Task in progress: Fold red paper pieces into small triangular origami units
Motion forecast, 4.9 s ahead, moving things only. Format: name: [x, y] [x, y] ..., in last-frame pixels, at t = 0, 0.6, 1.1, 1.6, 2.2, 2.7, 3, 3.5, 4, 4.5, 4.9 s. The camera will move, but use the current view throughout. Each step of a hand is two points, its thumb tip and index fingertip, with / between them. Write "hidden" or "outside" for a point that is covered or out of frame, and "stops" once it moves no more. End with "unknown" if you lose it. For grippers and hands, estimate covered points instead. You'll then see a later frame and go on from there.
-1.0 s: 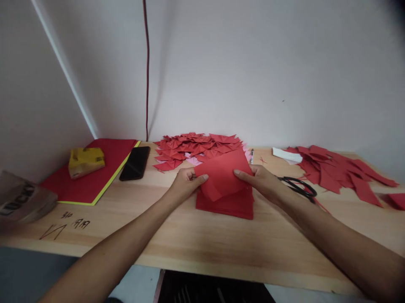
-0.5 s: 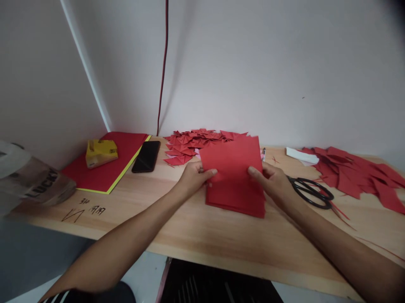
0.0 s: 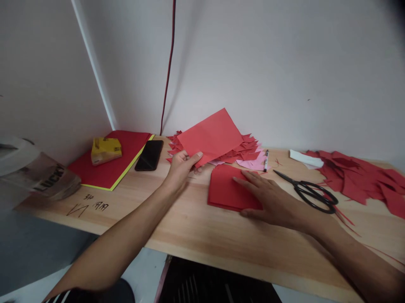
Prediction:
red paper sheet: [211, 137] [209, 136] [241, 178] [246, 192] [252, 211] [221, 200] [225, 201] [226, 197] [222, 177] [204, 197] [202, 197]
stack of red paper sheets: [233, 189] [236, 179] [238, 176] [239, 172] [246, 171] [247, 178] [256, 179] stops
left hand: [205, 153]/[200, 158] [203, 151]/[199, 157] [222, 182]/[220, 183] unknown
right hand: [241, 211]/[235, 180] [238, 193]/[235, 174] [239, 188]/[233, 177] [257, 172]/[252, 164] [248, 181]/[238, 173] [251, 179]/[242, 173] [245, 183]/[235, 179] [238, 187]/[245, 196] [242, 185]/[242, 174] [229, 208]/[221, 195] [226, 213]/[218, 200]

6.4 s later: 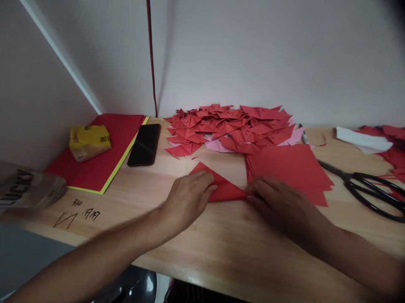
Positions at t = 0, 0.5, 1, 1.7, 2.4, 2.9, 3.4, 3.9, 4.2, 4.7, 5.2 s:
red paper sheet: [216, 184] [214, 182] [214, 181] [216, 181] [214, 181] [212, 181] [202, 183] [197, 183] [198, 182] [200, 179] [202, 181]
left hand: [213, 185]/[208, 194] [209, 184]/[203, 189] [209, 182]/[205, 185] [207, 181]/[205, 185] [208, 181]/[204, 182] [206, 182]/[201, 177] [262, 267]/[265, 212] [247, 246]/[240, 194] [243, 239]/[233, 190] [229, 216]/[223, 180] [228, 230]/[225, 189]
right hand: [249, 194]/[252, 199] [247, 189]/[250, 198] [253, 218]/[227, 208] [250, 219]/[222, 204] [243, 216]/[229, 198] [242, 218]/[229, 198] [234, 225]/[224, 207] [238, 219]/[230, 202] [240, 218]/[229, 198] [237, 217]/[227, 198] [234, 217]/[227, 197]

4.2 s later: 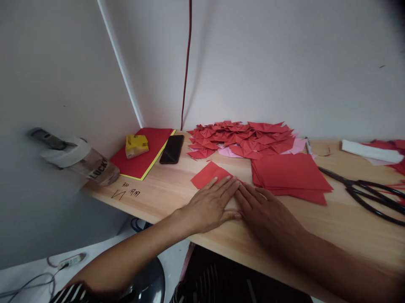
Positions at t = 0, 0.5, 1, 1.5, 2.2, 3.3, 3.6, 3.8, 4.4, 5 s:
red paper sheet: [211, 176] [213, 174] [214, 175] [214, 176] [215, 184] [218, 198] [219, 196] [220, 196] [221, 194] [223, 193]
left hand: [244, 218]/[239, 184] [234, 203]/[231, 177] [233, 212]/[232, 183] [229, 218]/[225, 189] [219, 226]/[228, 205] [214, 219]/[211, 194] [216, 214]/[209, 189] [214, 211]/[209, 185] [213, 208]/[212, 185] [214, 211]/[215, 188]
right hand: [244, 207]/[235, 190] [242, 206]/[234, 192] [239, 205]/[234, 190] [239, 205]/[235, 190] [232, 218]/[225, 198] [225, 234]/[222, 209] [221, 239]/[221, 210] [222, 243]/[220, 212] [229, 251]/[217, 225] [224, 244]/[213, 231]

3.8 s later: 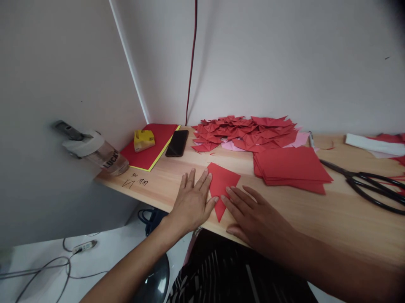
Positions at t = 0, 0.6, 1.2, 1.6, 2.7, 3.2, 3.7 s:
left hand: [216, 198]/[211, 176] [215, 196]/[215, 175] [216, 199]/[217, 179] [218, 200]/[218, 178] [215, 240]/[225, 225] [213, 240]/[225, 229] [214, 247]/[226, 231]
right hand: [223, 227]/[222, 200] [229, 234]/[219, 211] [224, 226]/[214, 215] [227, 225]/[217, 222] [225, 230]/[210, 207] [231, 202]/[223, 183] [225, 235]/[219, 206]

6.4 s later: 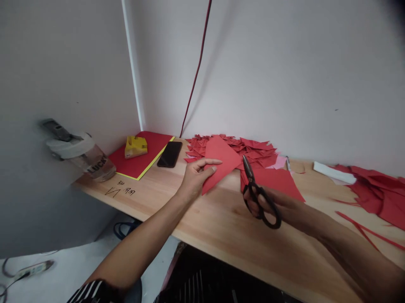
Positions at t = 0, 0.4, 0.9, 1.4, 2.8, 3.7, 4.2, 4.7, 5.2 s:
red paper sheet: [220, 160] [222, 160] [228, 167] [228, 167] [232, 172] [233, 172] [235, 177] [236, 178] [238, 184]
black scissors: [258, 195] [262, 209] [261, 208] stops
left hand: [217, 168]/[219, 163] [219, 168]/[220, 162] [226, 175]/[228, 171] [225, 176]/[228, 171] [231, 180]/[233, 176] [231, 182]/[233, 178] [235, 188]/[237, 182] [234, 188]/[236, 182] [237, 194]/[242, 189]
right hand: [255, 194]/[246, 199] [265, 201]/[242, 215] [256, 201]/[251, 219] [254, 200]/[249, 215] [251, 207]/[253, 217] [248, 206]/[256, 218] [247, 205]/[258, 217] [250, 204]/[253, 217] [248, 207]/[260, 219]

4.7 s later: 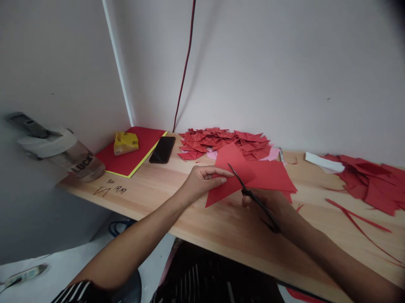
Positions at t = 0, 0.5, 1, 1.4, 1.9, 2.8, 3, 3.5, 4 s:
red paper sheet: [230, 171] [232, 177] [233, 177] [234, 178] [234, 183] [234, 186] [234, 186] [233, 187] [203, 169]
left hand: [228, 181]/[230, 175] [231, 188]/[236, 182] [232, 188]/[237, 181] [232, 188]/[237, 182] [235, 195]/[242, 189] [235, 197]/[243, 190] [235, 198]/[243, 191] [236, 200]/[246, 194] [207, 161]/[209, 156]
right hand: [244, 197]/[247, 209] [242, 199]/[254, 211] [241, 198]/[246, 208] [241, 200]/[249, 210] [240, 197]/[247, 205] [240, 197]/[252, 208] [240, 196]/[253, 208] [241, 195]/[256, 209] [252, 196]/[262, 200]

